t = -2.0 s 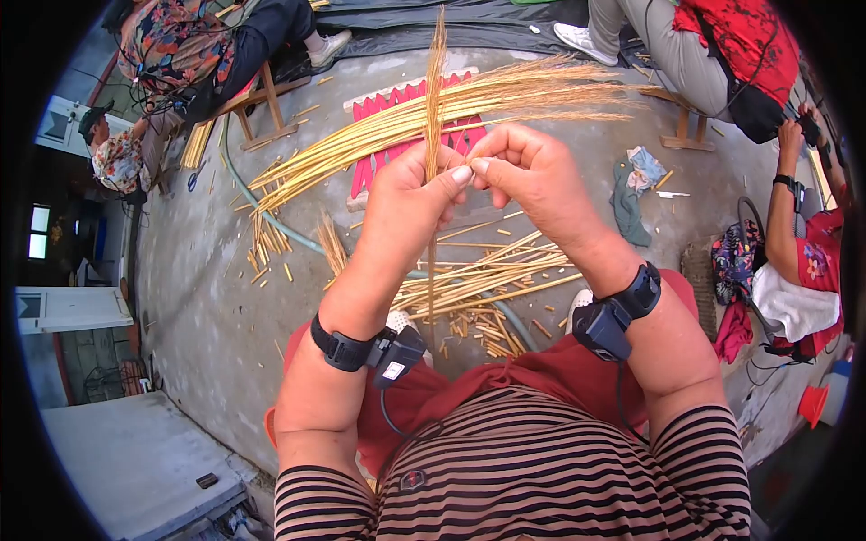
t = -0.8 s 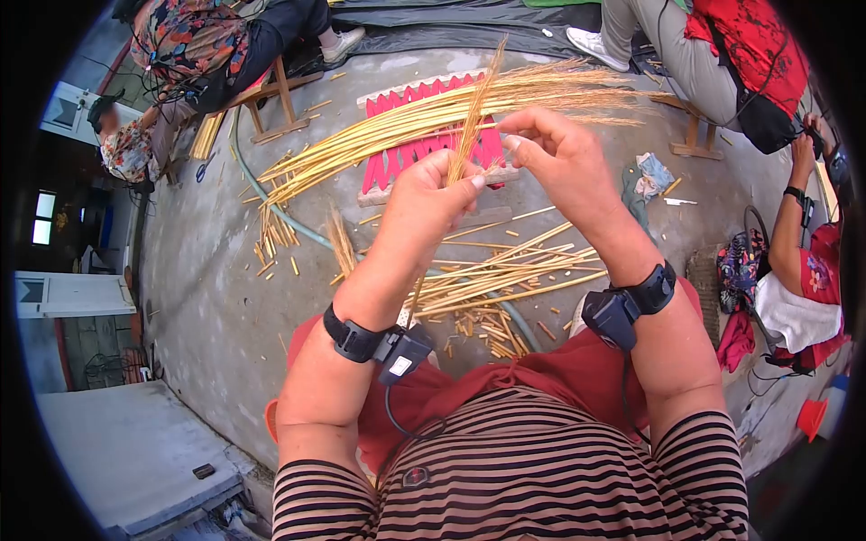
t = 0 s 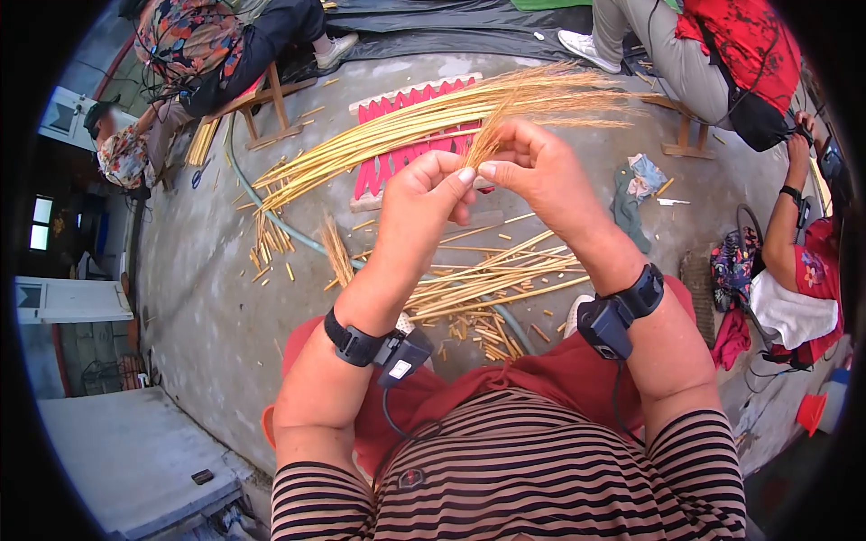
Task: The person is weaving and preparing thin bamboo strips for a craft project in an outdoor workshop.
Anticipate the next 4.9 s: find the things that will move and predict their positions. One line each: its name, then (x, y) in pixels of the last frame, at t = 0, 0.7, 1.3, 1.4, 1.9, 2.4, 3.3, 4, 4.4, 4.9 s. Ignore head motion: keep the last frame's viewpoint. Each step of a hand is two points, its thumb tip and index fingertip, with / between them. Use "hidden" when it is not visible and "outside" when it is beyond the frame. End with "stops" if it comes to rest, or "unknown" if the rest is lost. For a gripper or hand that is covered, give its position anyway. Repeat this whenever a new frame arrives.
thin reed stalk with feathery tip: (468, 168) (461, 169) (469, 170) (467, 169) (459, 168) (468, 180) (456, 187) stops
left hand: (470, 174)/(472, 173) (467, 175)/(466, 173) (471, 175)/(475, 172) (467, 174)/(472, 174) (460, 169)/(468, 170) (461, 176)/(475, 176) (462, 185)/(463, 185) (462, 186)/(463, 189) (467, 190)/(463, 191) (464, 193)/(460, 194)
right hand: (484, 156)/(487, 151) (491, 162)/(491, 154) (488, 166)/(490, 166) (486, 168)/(488, 168) (481, 172)/(481, 164) (480, 163)/(482, 164) (487, 176)/(482, 172) (479, 184)/(479, 183) stops

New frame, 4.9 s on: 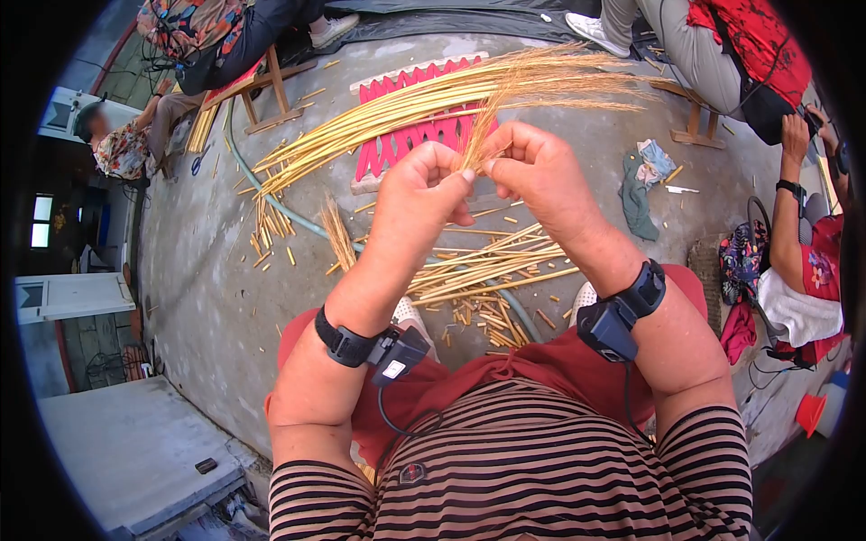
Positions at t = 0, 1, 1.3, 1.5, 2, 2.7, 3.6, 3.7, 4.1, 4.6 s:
right hand: (486, 164)/(485, 163) (485, 165)/(487, 164) (485, 167)/(488, 169) (483, 168)/(485, 168) (486, 166)/(487, 171) (537, 118)/(527, 108) (491, 168)/(490, 163) (495, 169)/(491, 165) (493, 176)/(489, 173) (494, 170)/(503, 166)

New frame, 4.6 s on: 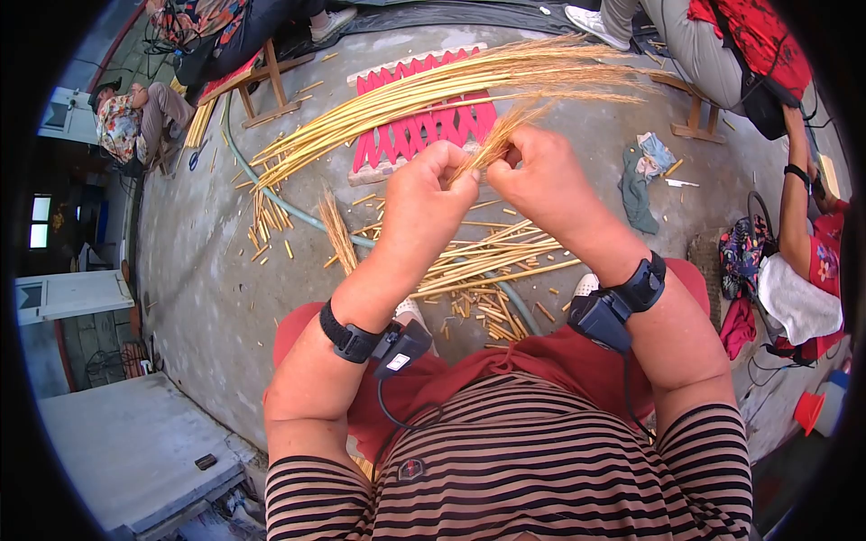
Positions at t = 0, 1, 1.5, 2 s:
thin reed stalk with feathery tip: (470, 168) (455, 157) stops
left hand: (475, 172)/(471, 172) (464, 159)/(461, 157) (472, 164)/(468, 161) (466, 164)/(463, 163)
right hand: (493, 159)/(503, 155) (490, 154)/(488, 148) (487, 157)/(492, 159) (495, 148)/(498, 137)

